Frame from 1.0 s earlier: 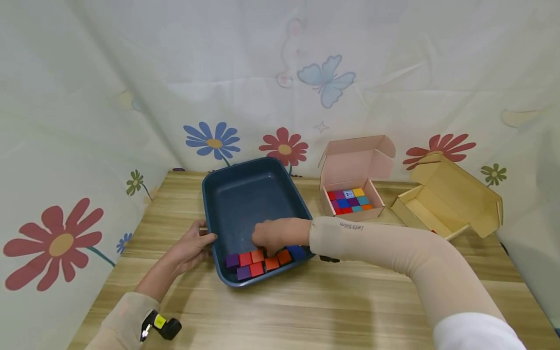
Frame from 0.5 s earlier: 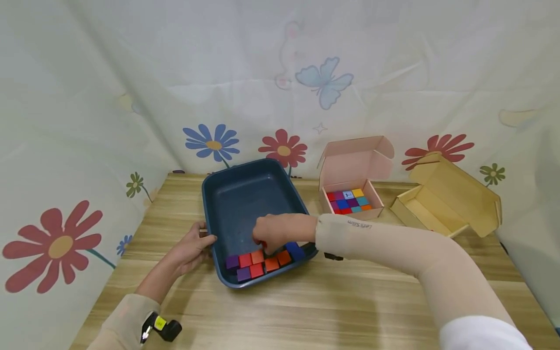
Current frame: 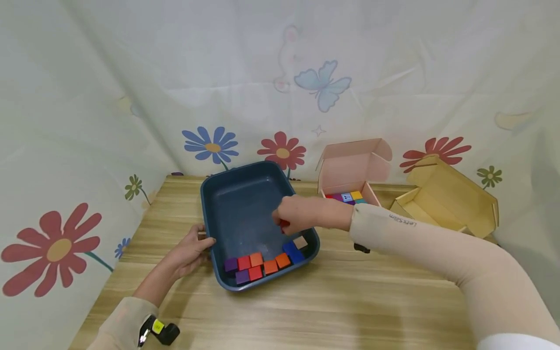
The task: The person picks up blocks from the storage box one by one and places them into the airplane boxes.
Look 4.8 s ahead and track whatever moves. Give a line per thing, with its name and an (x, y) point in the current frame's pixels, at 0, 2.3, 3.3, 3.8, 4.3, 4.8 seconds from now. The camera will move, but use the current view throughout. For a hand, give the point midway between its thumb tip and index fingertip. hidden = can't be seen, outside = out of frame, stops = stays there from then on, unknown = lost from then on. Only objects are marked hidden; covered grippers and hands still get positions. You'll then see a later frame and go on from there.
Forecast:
red block: (283, 225) hidden (425, 226) stops

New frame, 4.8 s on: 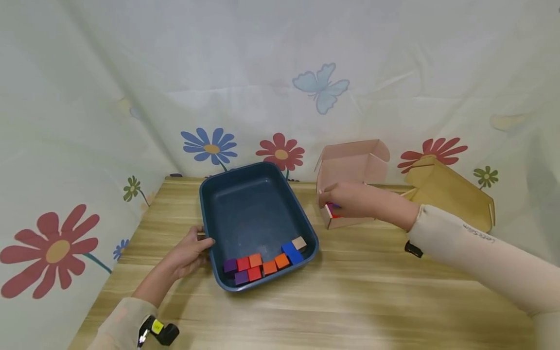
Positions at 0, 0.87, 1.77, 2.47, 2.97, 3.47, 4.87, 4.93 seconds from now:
orange-red block: (255, 260) (255, 260) (253, 261) (253, 262) (264, 243) (351, 217) (419, 220) (418, 220)
right hand: (320, 209) (250, 253) (248, 261) (248, 263) (258, 242) (343, 216) (401, 218) (400, 218)

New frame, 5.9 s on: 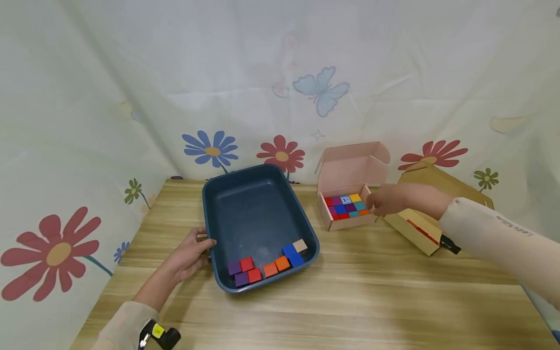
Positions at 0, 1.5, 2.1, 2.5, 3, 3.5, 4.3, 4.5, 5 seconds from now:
red block: (247, 263) hidden hidden hidden hidden (265, 233) (351, 195) (367, 188) (397, 196)
right hand: (359, 211) (232, 270) (233, 269) (239, 267) (244, 265) (260, 238) (341, 201) (355, 195) (383, 192)

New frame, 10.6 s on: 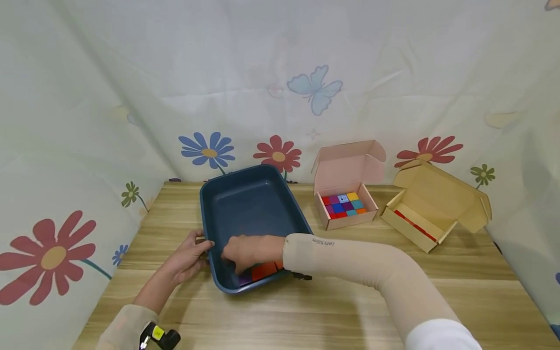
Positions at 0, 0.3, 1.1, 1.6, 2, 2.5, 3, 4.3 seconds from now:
purple block: (234, 265) (235, 266) (244, 248) (272, 227) (286, 220) (325, 211) (355, 206) (415, 211)
right hand: (231, 269) (232, 267) (243, 251) (267, 232) (281, 224) (316, 217) (346, 213) (406, 207)

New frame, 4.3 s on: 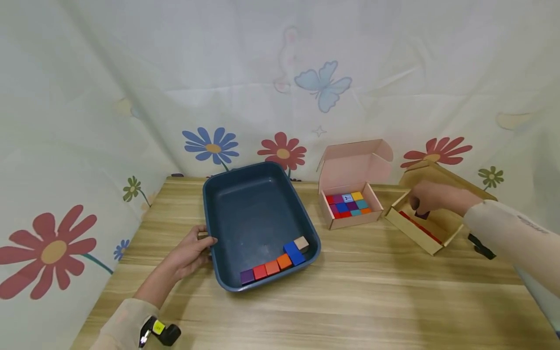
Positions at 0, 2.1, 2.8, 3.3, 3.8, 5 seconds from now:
purple block: (422, 213) (439, 233) (439, 233) hidden hidden hidden
plain wooden block: (302, 243) (302, 243) (302, 243) hidden hidden (297, 216)
right hand: (412, 208) (376, 213) (295, 234) (288, 244) (290, 244) (291, 216)

